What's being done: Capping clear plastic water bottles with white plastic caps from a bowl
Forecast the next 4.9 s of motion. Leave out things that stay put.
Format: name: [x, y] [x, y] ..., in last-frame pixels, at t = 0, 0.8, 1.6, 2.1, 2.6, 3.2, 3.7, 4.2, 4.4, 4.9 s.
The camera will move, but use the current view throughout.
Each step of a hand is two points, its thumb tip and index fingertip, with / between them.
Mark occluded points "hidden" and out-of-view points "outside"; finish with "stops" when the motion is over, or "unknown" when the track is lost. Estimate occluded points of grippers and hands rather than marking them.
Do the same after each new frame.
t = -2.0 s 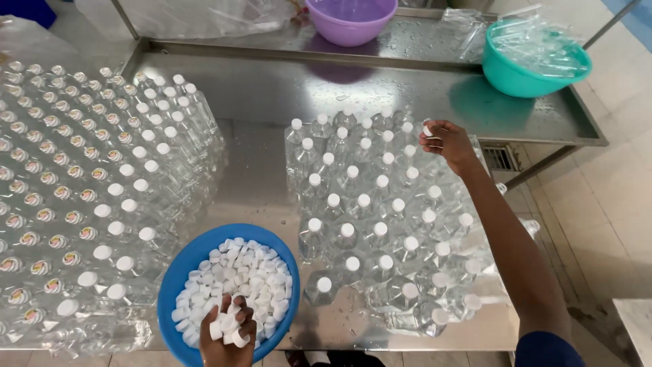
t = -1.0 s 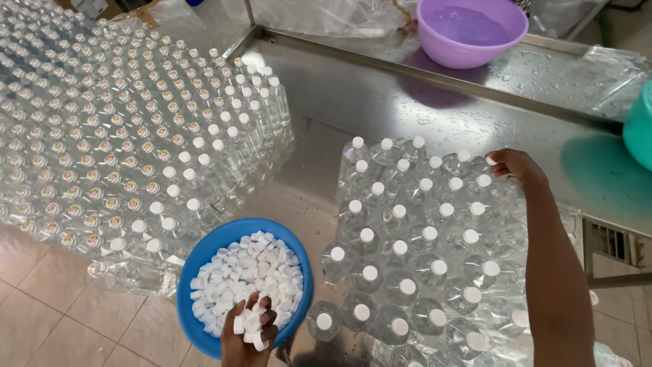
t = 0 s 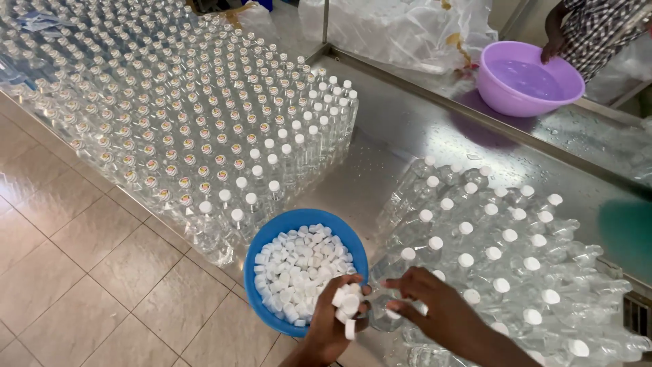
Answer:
handful of white caps: [347, 305] [333, 343] [330, 337] [339, 343] [348, 363] [368, 355] [392, 364] outside outside [354, 356]
white bottle cap: hidden [338, 314] [488, 314] [620, 298] [566, 235] [559, 238] [566, 240] stops
white bottle cap: hidden hidden hidden hidden hidden hidden hidden outside outside [583, 275]
left hand: [348, 277]/[357, 280] [340, 290]/[351, 312] [346, 302]/[342, 305] [349, 310]/[352, 308] [342, 323]/[351, 325] [363, 318]/[367, 318] [401, 319]/[399, 323] [416, 337]/[413, 344] [412, 334]/[411, 338] [344, 309]/[358, 332]
right hand: [392, 303]/[385, 282] [334, 322]/[342, 309] [473, 320]/[478, 291] [597, 298]/[614, 278] [552, 230]/[560, 228] [562, 233]/[550, 234] [517, 262]/[510, 241] outside/[413, 359] outside/[414, 364] [574, 279]/[571, 264]

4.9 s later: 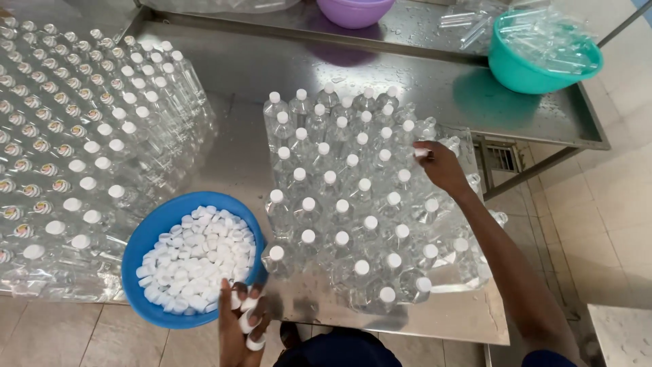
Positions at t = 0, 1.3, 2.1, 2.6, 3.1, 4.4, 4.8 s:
handful of white caps: [248, 317] [305, 287] [347, 309] [303, 308] [405, 294] [410, 271] [389, 272]
white bottle cap: [421, 152] [405, 146] [413, 149] stops
white bottle cap: hidden [296, 263] [405, 262] [503, 242] [493, 247] hidden hidden
left hand: [224, 282]/[244, 295] [288, 252]/[307, 262] [349, 271]/[367, 288] [300, 266]/[308, 275] [401, 256]/[408, 267] [408, 248]/[403, 249] [392, 253]/[379, 249]
right hand: [416, 158]/[412, 147] [405, 147]/[402, 148] [408, 268]/[402, 252] [504, 239]/[497, 233] [497, 242]/[487, 244] [491, 222]/[475, 222] [476, 213]/[467, 211]

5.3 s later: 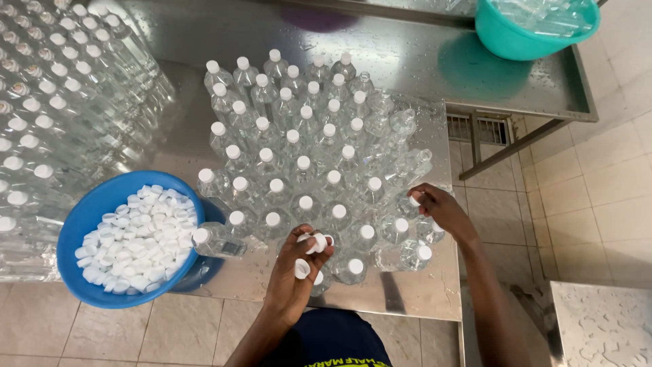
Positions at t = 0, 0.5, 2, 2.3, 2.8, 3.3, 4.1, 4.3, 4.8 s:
handful of white caps: [310, 253] [335, 260] [330, 260] [346, 255] [318, 248] [293, 266] [322, 258] [319, 266] [288, 287]
white bottle cap: hidden [362, 253] [446, 189] stops
white bottle cap: hidden hidden [336, 249] [351, 250] [353, 224] [408, 166] stops
white bottle cap: hidden hidden hidden hidden hidden [292, 255] [326, 250] [329, 244] [370, 150]
left hand: [311, 238]/[307, 232] [359, 254]/[341, 253] [343, 247]/[346, 244] [356, 254]/[364, 237] [333, 251]/[333, 229] [287, 241]/[312, 240] [329, 241]/[325, 251] [332, 241]/[327, 250] [281, 242]/[306, 246]
right hand: [416, 193]/[409, 197] [357, 263]/[351, 242] [447, 188]/[444, 187] [405, 215]/[401, 204] [358, 214]/[351, 212] [400, 161]/[396, 164] [391, 165]/[400, 144] [340, 236]/[324, 220] [365, 158]/[362, 150]

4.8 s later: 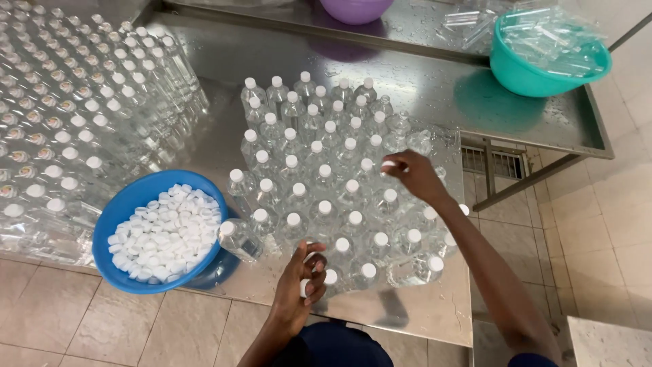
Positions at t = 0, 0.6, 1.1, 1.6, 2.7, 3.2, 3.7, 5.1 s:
handful of white caps: [306, 287] [272, 286] [316, 253] [387, 246] hidden hidden hidden hidden
handful of white caps: hidden hidden hidden hidden hidden hidden [201, 228] [151, 250]
left hand: [302, 243]/[324, 250] [271, 259]/[275, 257] [317, 259]/[309, 238] [391, 252]/[387, 229] [167, 235]/[158, 226] [223, 207]/[209, 194] [215, 224]/[214, 211] [136, 220]/[151, 234]
right hand: [382, 174]/[379, 167] [393, 167]/[387, 168] [387, 168]/[392, 151] [386, 238]/[379, 228] unknown

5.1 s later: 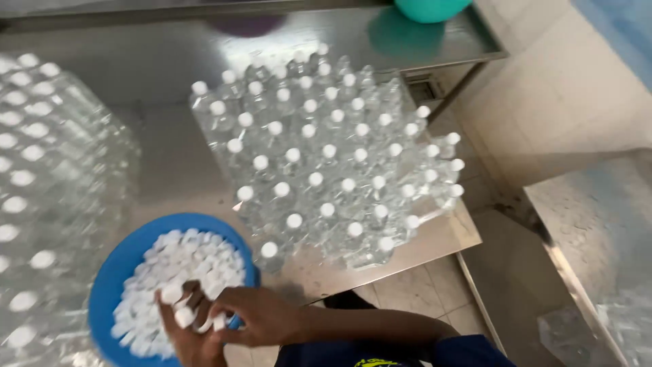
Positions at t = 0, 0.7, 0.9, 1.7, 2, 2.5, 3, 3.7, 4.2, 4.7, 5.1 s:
handful of white caps: [191, 314] [204, 303] [223, 298] [264, 257] [263, 265] [260, 272] [298, 251] [310, 243] [306, 247] [300, 254] [295, 257]
white bottle cap: [219, 322] [392, 100] [392, 97] [394, 104] [397, 101] [387, 104] stops
left hand: [155, 294]/[181, 299] [174, 290]/[198, 290] [191, 288]/[211, 285] [237, 244]/[254, 243] [227, 249]/[245, 253] [229, 254]/[248, 256] [275, 227]/[291, 234] [289, 220]/[303, 228] [282, 227]/[297, 233] [274, 234]/[289, 242] [266, 241]/[284, 243]
right hand: [217, 333]/[215, 318] [386, 104]/[387, 96] [389, 98]/[384, 98] [395, 102]/[389, 107] [389, 99]/[383, 103] [385, 100]/[380, 105] [394, 113]/[387, 99] [389, 94]/[398, 101] [383, 109]/[389, 103] [383, 103]/[400, 111] [381, 110]/[387, 103]

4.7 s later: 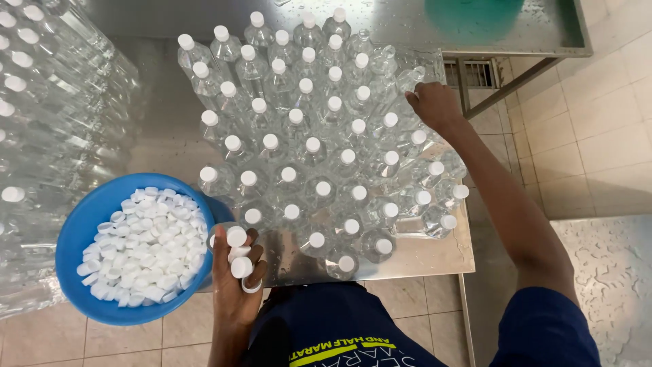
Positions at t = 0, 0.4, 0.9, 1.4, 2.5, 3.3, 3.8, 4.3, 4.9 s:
handful of white caps: [241, 257] [237, 258] [206, 280] [180, 300] outside outside outside outside outside
white bottle cap: [413, 96] [411, 98] [455, 76] [424, 208] outside outside outside outside outside
clear plastic water bottle: [400, 114] [400, 116] [420, 104] [324, 256] outside outside outside outside outside
left hand: [218, 230]/[233, 240] [208, 234]/[230, 240] [200, 258]/[197, 266] [175, 277]/[164, 284] outside outside outside outside outside
right hand: [406, 93]/[424, 106] [399, 102]/[411, 93] [439, 81]/[451, 72] [395, 215]/[399, 196] outside outside outside outside outside

